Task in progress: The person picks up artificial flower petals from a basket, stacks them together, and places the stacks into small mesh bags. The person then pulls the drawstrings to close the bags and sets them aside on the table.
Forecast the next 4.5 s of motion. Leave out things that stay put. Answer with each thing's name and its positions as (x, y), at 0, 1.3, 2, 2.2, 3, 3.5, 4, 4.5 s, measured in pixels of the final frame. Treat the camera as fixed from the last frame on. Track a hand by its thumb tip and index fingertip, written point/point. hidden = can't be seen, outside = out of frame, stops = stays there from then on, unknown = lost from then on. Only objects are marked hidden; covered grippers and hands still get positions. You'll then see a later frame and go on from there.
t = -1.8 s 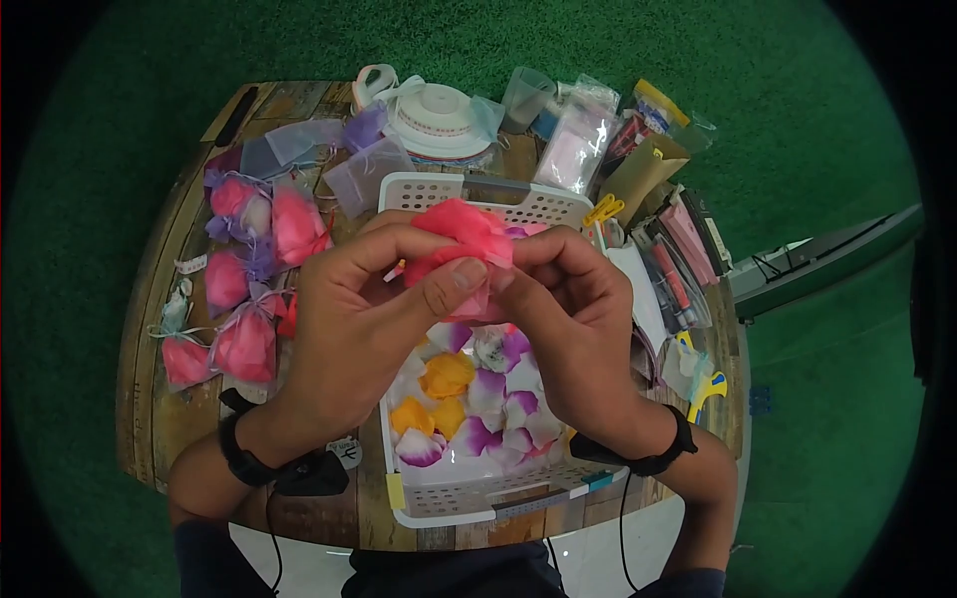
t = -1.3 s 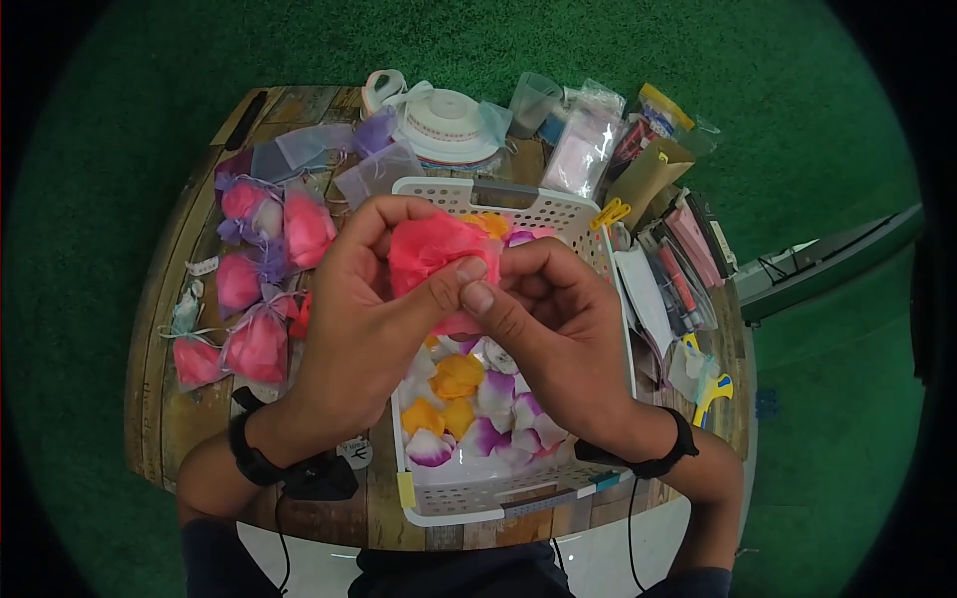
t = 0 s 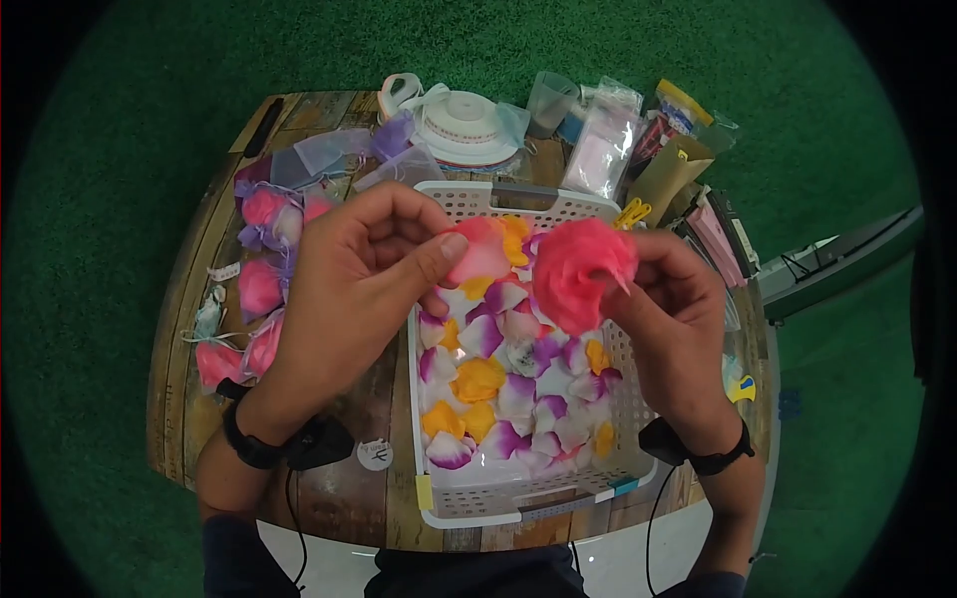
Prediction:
stack of pink petals: (583, 272) (538, 315) (515, 287) (532, 312) (541, 329) (555, 340) (559, 357) (563, 374)
left hand: (455, 237)/(448, 230) (527, 336)/(534, 281) (494, 294)/(500, 251) (509, 321)/(517, 280) (544, 363)/(545, 307) (554, 410)/(556, 319) (531, 356)/(541, 318) (524, 378)/(543, 335)
right hand: (605, 282)/(598, 238) (589, 336)/(581, 302) (620, 378)/(614, 344) (565, 447)/(550, 402) (576, 347)/(589, 316) (576, 356)/(591, 296) (576, 376)/(567, 331) (581, 386)/(577, 332)

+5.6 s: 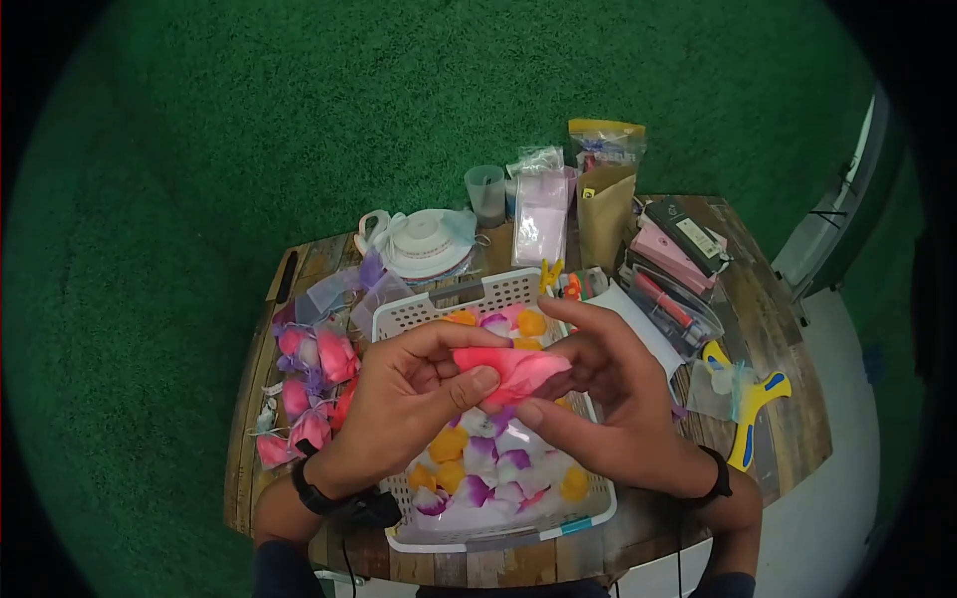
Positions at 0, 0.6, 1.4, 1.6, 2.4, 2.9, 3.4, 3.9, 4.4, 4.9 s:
stack of pink petals: (511, 372) (617, 303) (656, 265) (662, 267) (656, 262) (586, 362) (570, 342) (578, 349) (586, 319) (583, 307)
sheer pale mesh bag: (381, 302) (381, 302) (381, 302) (381, 302) (387, 269) (540, 318) (524, 288) (530, 275) (530, 271) (556, 298)
left hand: (489, 383)/(502, 348) (577, 318)/(612, 280) (386, 284)/(390, 265) (360, 335)/(365, 303) (377, 267)/(376, 286) (531, 318)/(516, 328) (558, 331)/(553, 329) (566, 342)/(570, 334) (570, 351)/(572, 340) (577, 368)/(590, 356)
right hand: (530, 405)/(530, 327) (605, 311)/(590, 287) (672, 250)/(642, 262) (676, 257)/(649, 270) (662, 262)/(647, 261) (600, 358)/(597, 347) (587, 353)/(581, 335) (586, 347)/(584, 342) (594, 323)/(593, 327) (596, 315)/(613, 302)

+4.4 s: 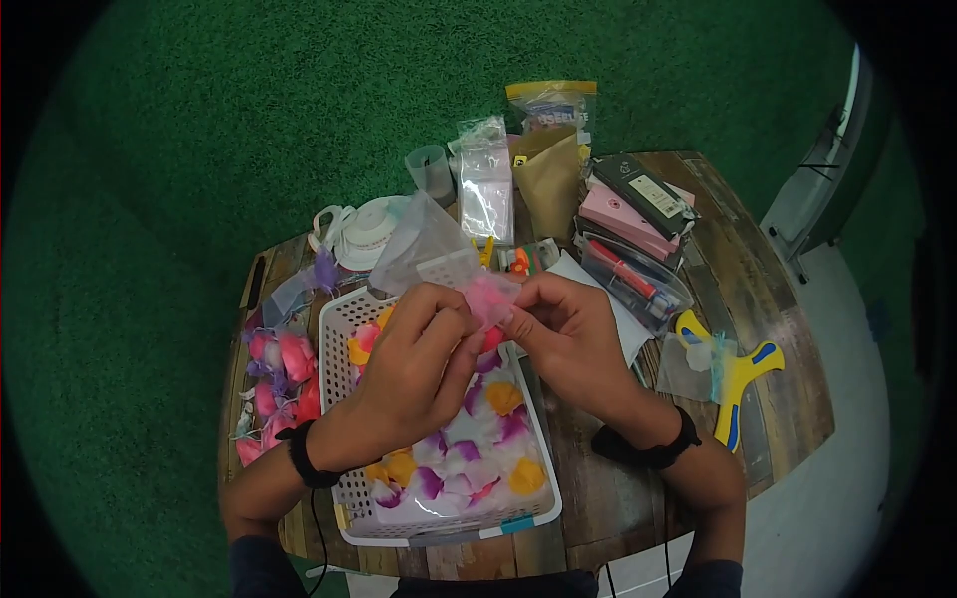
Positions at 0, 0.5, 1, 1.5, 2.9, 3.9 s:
stack of pink petals: (490, 306) (494, 292) (512, 274) (532, 254) (533, 263) (522, 267)
sheer pale mesh bag: (437, 257) (473, 283) (503, 262) (533, 240) (552, 264) (537, 268)
left hand: (474, 343)/(469, 333) (487, 361)/(493, 349) (528, 364)/(533, 358) (514, 273)/(514, 256) (574, 297)/(580, 310) (483, 238)/(545, 240)
right hand: (500, 310)/(501, 315) (509, 299)/(531, 283) (497, 343)/(484, 297) (551, 264)/(563, 243) (570, 256)/(588, 258) (546, 280)/(557, 251)

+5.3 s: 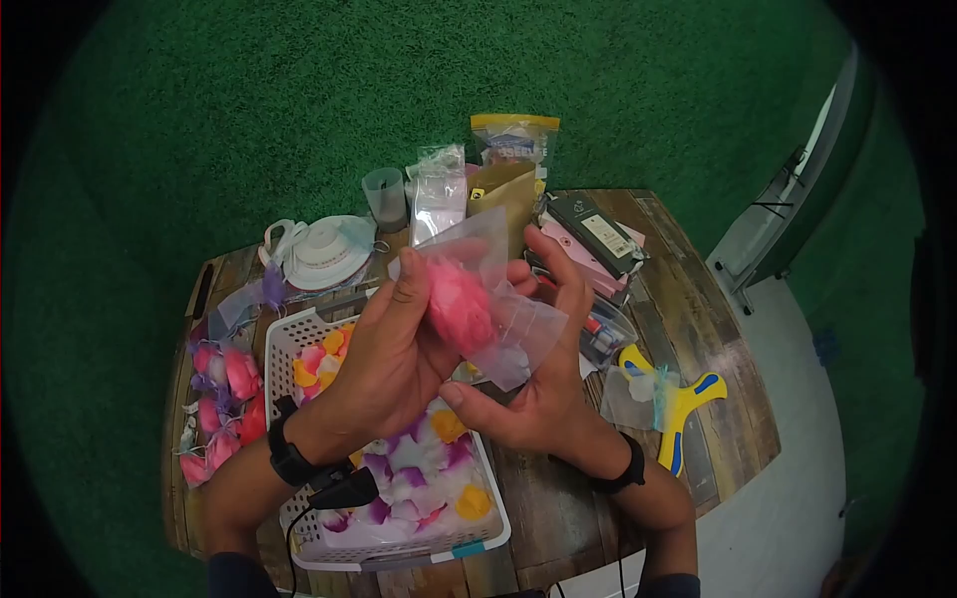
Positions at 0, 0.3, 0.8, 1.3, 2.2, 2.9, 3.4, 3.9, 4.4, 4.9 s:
stack of pink petals: (458, 303) (457, 312) (420, 308) (430, 308) (485, 311) (465, 306) (407, 390) (219, 347) (261, 363) (261, 362)
sheer pale mesh bag: (476, 298) (476, 309) (433, 301) (440, 308) (492, 331) (474, 329) (426, 394) (225, 338) (268, 354) (269, 354)
left hand: (392, 237)/(479, 238) (423, 251)/(499, 253) (414, 244)/(463, 260) (390, 241)/(470, 258) (464, 303)/(511, 312) (492, 416)/(498, 415) (383, 407)/(357, 328) (201, 330)/(222, 320) (247, 347)/(258, 338) (249, 349)/(260, 339)
right hand: (451, 385)/(477, 289) (450, 390)/(481, 292) (449, 400)/(466, 327) (486, 396)/(517, 330) (493, 347)/(520, 289) (476, 336)/(497, 322) (446, 369)/(448, 358) (391, 389)/(381, 378) (375, 372)/(373, 352) (395, 365)/(399, 353)

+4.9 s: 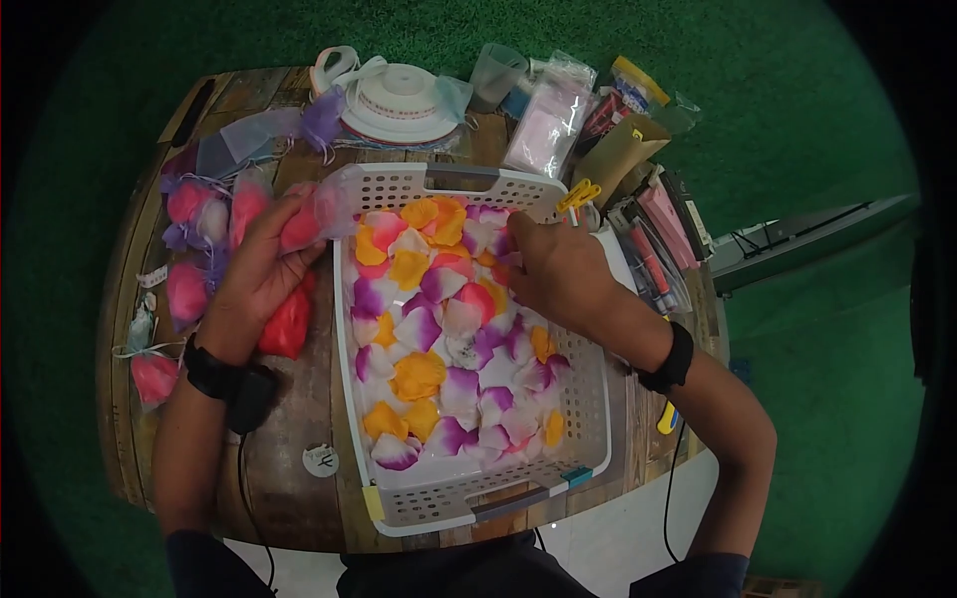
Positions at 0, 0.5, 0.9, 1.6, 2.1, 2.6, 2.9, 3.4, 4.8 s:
stack of pink petals: (305, 220) (306, 220) (303, 221) (283, 199) (293, 238) (291, 238) (309, 239) (249, 177) hidden
sheer pale mesh bag: (321, 209) (322, 209) (319, 210) (318, 199) (350, 237) (345, 235) (355, 237) (270, 168) hidden
small stack of pink petals: (473, 303) (465, 296) (489, 284) (449, 210) (431, 240) (425, 246) (421, 251) (515, 214) (308, 209)
left hand: (293, 196)/(310, 185) (293, 196)/(308, 185) (292, 195)/(308, 186) (230, 171)/(296, 137) (310, 292)/(319, 163) (314, 274)/(319, 167) (359, 301)/(339, 183) (264, 154)/(267, 147) (293, 197)/(301, 191)
right hand: (521, 268)/(523, 256) (475, 312)/(483, 290) (503, 309)/(524, 298) (467, 244)/(472, 211) (440, 254)/(444, 220) (428, 306)/(423, 226) (417, 297)/(419, 226) (525, 231)/(513, 197) (404, 206)/(408, 202)

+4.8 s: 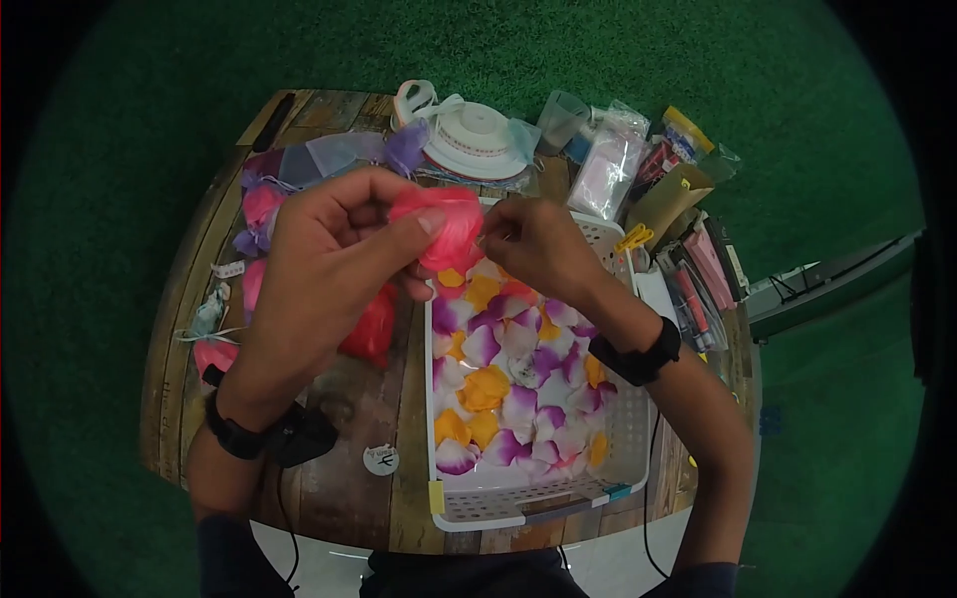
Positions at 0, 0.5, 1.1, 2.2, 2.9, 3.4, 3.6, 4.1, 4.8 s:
small stack of pink petals: (440, 227) (429, 228) (456, 232) (474, 241) (488, 242) (492, 254) (487, 252) (483, 233) (487, 235)
left hand: (436, 215)/(437, 211) (426, 219)/(429, 221) (452, 236)/(458, 233) (456, 244)/(461, 234) (484, 280)/(487, 241) (466, 254)/(485, 245) (469, 255)/(486, 243) (467, 259)/(473, 240) (462, 271)/(464, 248)
right hand: (490, 236)/(491, 233) (494, 227)/(500, 222) (489, 264)/(487, 244) (521, 237)/(502, 239) (547, 264)/(526, 242) (520, 270)/(529, 235) (507, 263)/(511, 223) (578, 213)/(574, 202) (506, 241)/(524, 220)

